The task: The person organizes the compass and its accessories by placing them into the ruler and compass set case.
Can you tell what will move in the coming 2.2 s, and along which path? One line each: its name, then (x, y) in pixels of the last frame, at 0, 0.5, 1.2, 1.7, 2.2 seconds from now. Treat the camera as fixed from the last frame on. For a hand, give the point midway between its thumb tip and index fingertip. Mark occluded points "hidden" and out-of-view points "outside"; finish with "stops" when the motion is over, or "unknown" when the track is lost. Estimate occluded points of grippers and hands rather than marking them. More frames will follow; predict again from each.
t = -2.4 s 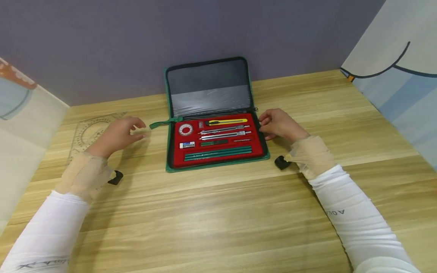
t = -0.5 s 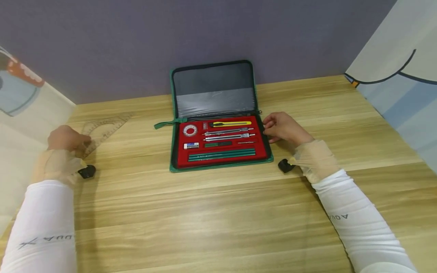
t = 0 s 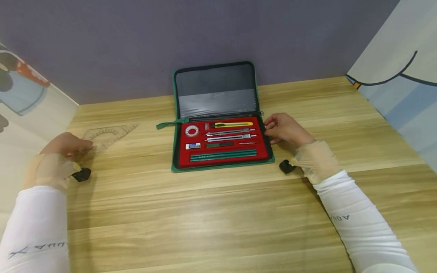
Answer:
clear plastic triangle ruler: (101, 137) (97, 138) (100, 139) (108, 132) (121, 119)
left hand: (89, 149) (85, 139) (82, 140) (93, 133) (104, 123)
right hand: (268, 128) (268, 129) (268, 129) (269, 127) (269, 115)

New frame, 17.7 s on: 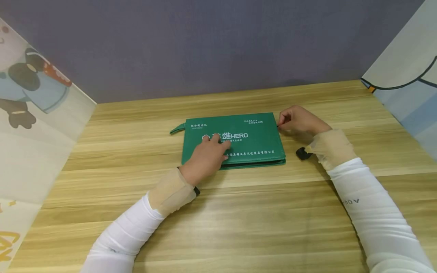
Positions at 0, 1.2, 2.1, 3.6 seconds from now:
right hand: (283, 128) (287, 137) (293, 157) (244, 170)

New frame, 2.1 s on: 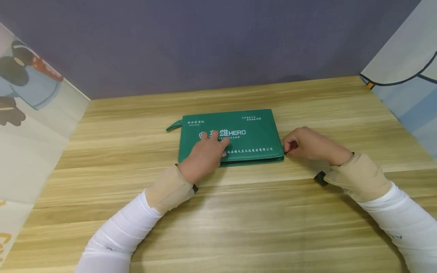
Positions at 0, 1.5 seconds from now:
right hand: (292, 155) (242, 168)

